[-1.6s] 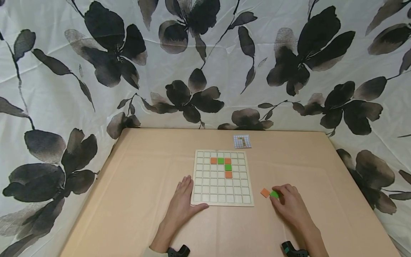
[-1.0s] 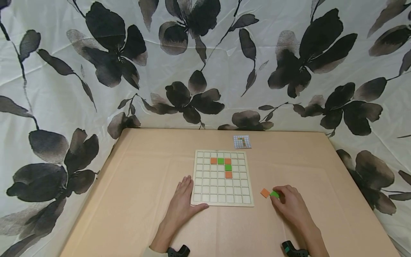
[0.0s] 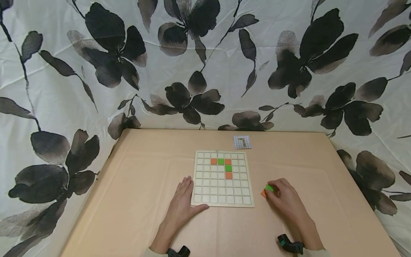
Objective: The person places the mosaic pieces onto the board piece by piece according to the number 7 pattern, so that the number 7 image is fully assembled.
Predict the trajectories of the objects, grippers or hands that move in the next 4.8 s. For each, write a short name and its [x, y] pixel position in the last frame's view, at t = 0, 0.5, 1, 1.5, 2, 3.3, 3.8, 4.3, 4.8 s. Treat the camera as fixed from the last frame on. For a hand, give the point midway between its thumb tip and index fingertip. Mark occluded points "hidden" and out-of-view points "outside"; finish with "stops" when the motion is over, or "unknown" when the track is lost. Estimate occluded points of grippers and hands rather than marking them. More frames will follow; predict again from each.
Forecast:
green square mosaic tile: [270, 188] [262, 185] [257, 184] [252, 182] [247, 181] [235, 182] [232, 182] stops
right hand: [267, 189] [261, 186] [254, 185] [250, 184] [244, 182] [232, 183] [229, 184] stops

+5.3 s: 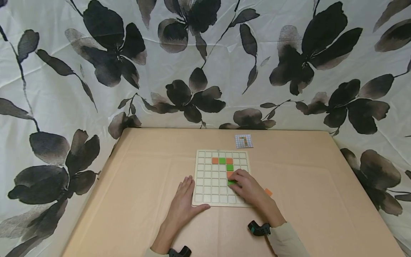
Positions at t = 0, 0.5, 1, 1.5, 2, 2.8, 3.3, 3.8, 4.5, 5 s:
right hand: [228, 185] [228, 185] [229, 186] [229, 186] [229, 186] [232, 184] [236, 182] [239, 182] [244, 184] [248, 184]

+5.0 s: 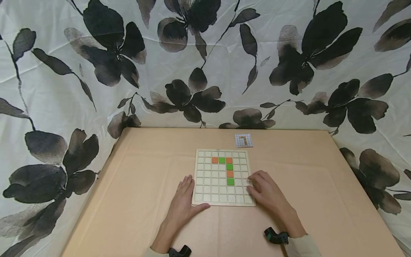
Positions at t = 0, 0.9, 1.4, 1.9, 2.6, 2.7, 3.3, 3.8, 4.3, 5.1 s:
right hand: [247, 185] [254, 187] [257, 189] [261, 190] [265, 192] [265, 192] [266, 193] [266, 193] [266, 193] [262, 191]

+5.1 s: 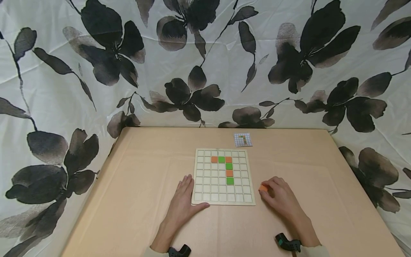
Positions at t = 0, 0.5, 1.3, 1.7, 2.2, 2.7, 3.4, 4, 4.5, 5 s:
orange square mosaic tile: [263, 188] [260, 187] [256, 186] [252, 186] [246, 187] [241, 187] [235, 188] [231, 189] stops
right hand: [261, 190] [258, 189] [254, 188] [249, 187] [243, 189] [238, 189] [232, 190] [228, 191] stops

